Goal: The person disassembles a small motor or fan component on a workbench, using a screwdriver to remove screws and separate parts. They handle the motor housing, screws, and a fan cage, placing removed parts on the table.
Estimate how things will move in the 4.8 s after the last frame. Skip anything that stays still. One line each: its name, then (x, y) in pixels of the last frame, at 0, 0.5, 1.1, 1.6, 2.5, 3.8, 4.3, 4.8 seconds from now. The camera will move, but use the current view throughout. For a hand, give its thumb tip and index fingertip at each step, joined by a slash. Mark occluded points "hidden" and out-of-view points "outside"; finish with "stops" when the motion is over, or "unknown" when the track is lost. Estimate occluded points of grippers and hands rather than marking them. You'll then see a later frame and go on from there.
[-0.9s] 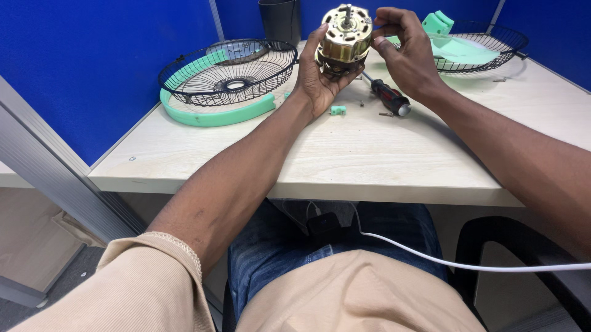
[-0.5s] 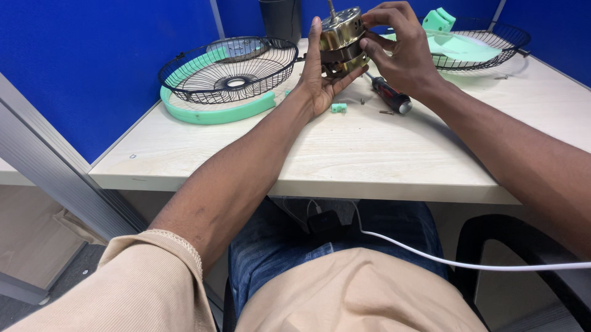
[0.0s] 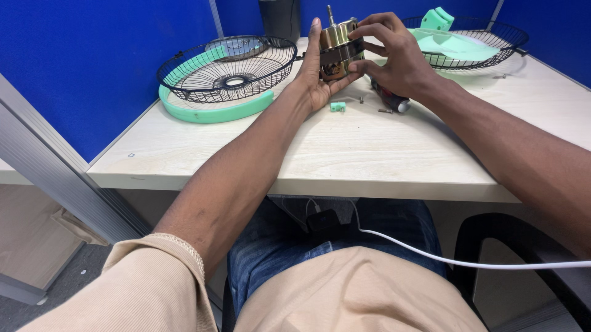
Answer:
brass fan motor: (340, 50) (349, 50) (348, 49) (339, 45) (333, 42) (334, 38) (334, 38) (344, 29)
small metal screw: (361, 99) (361, 99) (361, 99) (361, 99) (360, 99) (355, 51) (351, 54) (350, 53)
left hand: (314, 22)/(346, 44) (337, 31)/(348, 56) (329, 30)/(346, 53) (326, 33)/(343, 44) (326, 34)/(335, 41) (336, 38)/(336, 45) (337, 39)/(331, 43) (361, 56)/(315, 18)
right hand: (353, 66)/(354, 38) (365, 59)/(370, 41) (358, 58)/(362, 40) (360, 57)/(368, 43) (362, 91)/(361, 87) (358, 46)/(355, 52) (355, 50)/(358, 59) (355, 71)/(356, 69)

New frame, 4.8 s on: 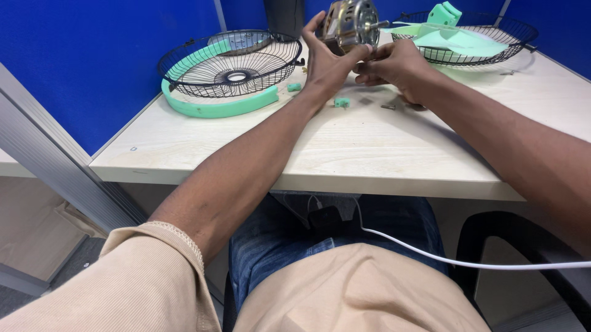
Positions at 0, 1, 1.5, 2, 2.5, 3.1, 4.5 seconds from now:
brass fan motor: (350, 26) (334, 16) (343, 27) (341, 33) (341, 34) (340, 32) (350, 41)
small metal screw: (361, 71) (361, 71) (375, 66) (366, 37) (358, 47) (352, 57) (371, 80)
left hand: (367, 53)/(321, 14) (354, 28)/(305, 3) (348, 27)/(313, 27) (344, 32)/(312, 36) (346, 34)/(315, 34) (345, 32)/(310, 35) (330, 35)/(354, 40)
right hand: (360, 68)/(362, 66) (378, 71)/(378, 65) (374, 66)/(377, 66) (373, 35)/(370, 33) (362, 51)/(365, 44) (358, 59)/(357, 52) (392, 22)/(372, 40)

